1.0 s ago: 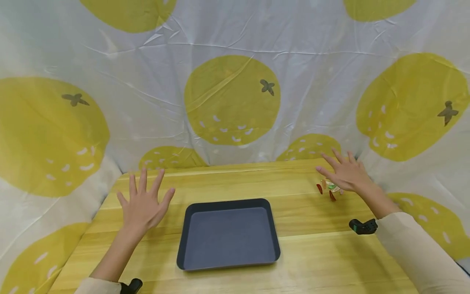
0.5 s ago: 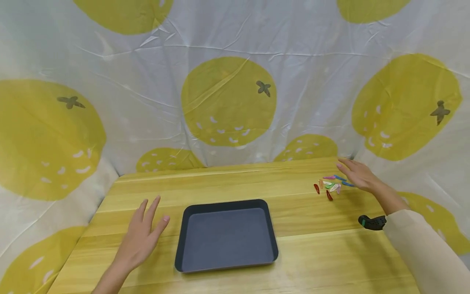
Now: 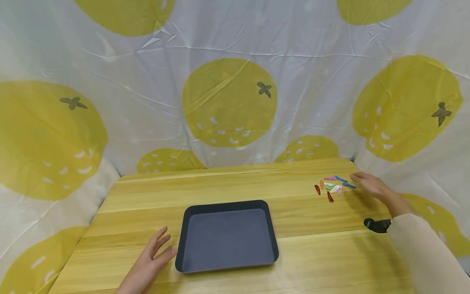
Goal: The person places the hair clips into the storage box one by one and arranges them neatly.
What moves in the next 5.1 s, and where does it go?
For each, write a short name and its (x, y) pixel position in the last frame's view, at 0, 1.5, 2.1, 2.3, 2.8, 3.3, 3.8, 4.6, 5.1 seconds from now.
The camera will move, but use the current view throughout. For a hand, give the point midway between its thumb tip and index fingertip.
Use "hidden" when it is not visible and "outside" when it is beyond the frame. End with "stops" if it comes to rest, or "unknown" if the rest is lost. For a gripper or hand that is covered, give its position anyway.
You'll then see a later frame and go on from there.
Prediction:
blue hair clip: (349, 185) (346, 183) (333, 179) (324, 181) (297, 183) (276, 188) (259, 194) (232, 207) (213, 216)
left hand: (167, 238) (175, 259) stops
right hand: (348, 176) (342, 184) (327, 179) (319, 179) (291, 181) (271, 188) (253, 193) (226, 204) (207, 212)

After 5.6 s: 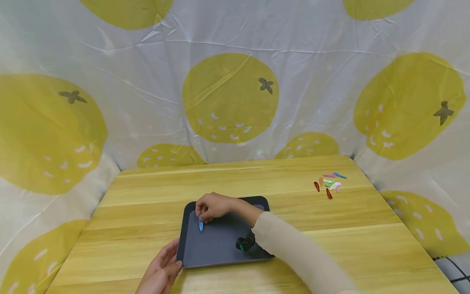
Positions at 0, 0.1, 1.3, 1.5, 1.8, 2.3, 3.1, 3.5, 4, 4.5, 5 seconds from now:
blue hair clip: (201, 225) (198, 226) (192, 232) stops
right hand: (194, 220) (191, 222) (186, 227) (188, 224) (194, 220) (209, 209) (247, 191) (268, 182) (295, 175) (315, 173) (336, 181)

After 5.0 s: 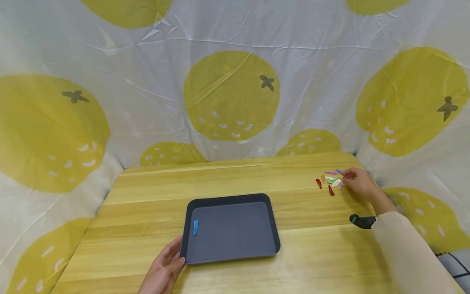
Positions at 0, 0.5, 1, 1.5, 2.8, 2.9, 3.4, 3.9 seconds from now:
light pink hair clip: (341, 185) (341, 185) (343, 182) (343, 181) (299, 180) (295, 181) (279, 184) (260, 191)
right hand: (338, 178) (337, 181) (341, 181) (337, 177) (292, 177) (288, 178) (272, 182) (252, 189)

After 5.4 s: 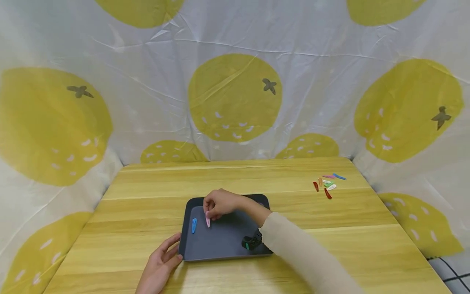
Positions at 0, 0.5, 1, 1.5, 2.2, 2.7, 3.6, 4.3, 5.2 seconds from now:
light pink hair clip: (208, 220) (203, 223) (200, 225) stops
right hand: (202, 217) (197, 221) (195, 222) (195, 221) (203, 217) (217, 209) (250, 190) (293, 170) (324, 167)

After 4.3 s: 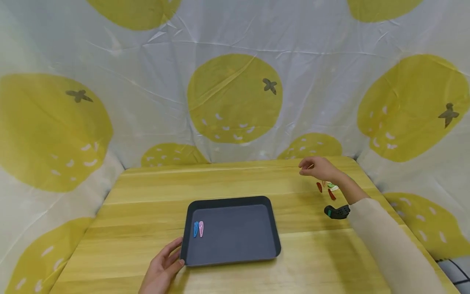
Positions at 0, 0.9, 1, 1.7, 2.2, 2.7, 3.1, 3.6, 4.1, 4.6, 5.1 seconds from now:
blue hair clip: hidden hidden hidden (341, 176) (343, 175) (344, 170) (335, 172) (322, 175) (309, 180) (297, 181) (284, 185)
right hand: (296, 171) (328, 168) (330, 168) (338, 177) (340, 178) (340, 172) (329, 172) (315, 174) (303, 177) (290, 178) (278, 184)

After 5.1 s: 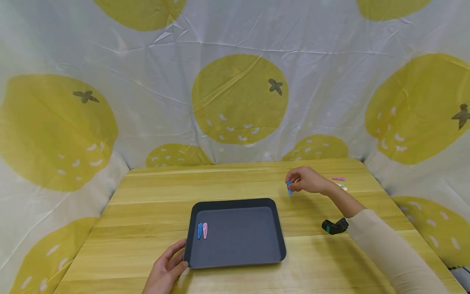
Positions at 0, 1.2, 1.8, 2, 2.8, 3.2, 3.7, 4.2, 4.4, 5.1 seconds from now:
blue hair clip: (289, 188) (237, 199) (213, 215) (211, 216) (211, 232) stops
right hand: (283, 187) (231, 196) (206, 212) (205, 213) (205, 227) (204, 227) (204, 227) (204, 225) (205, 222) (223, 210)

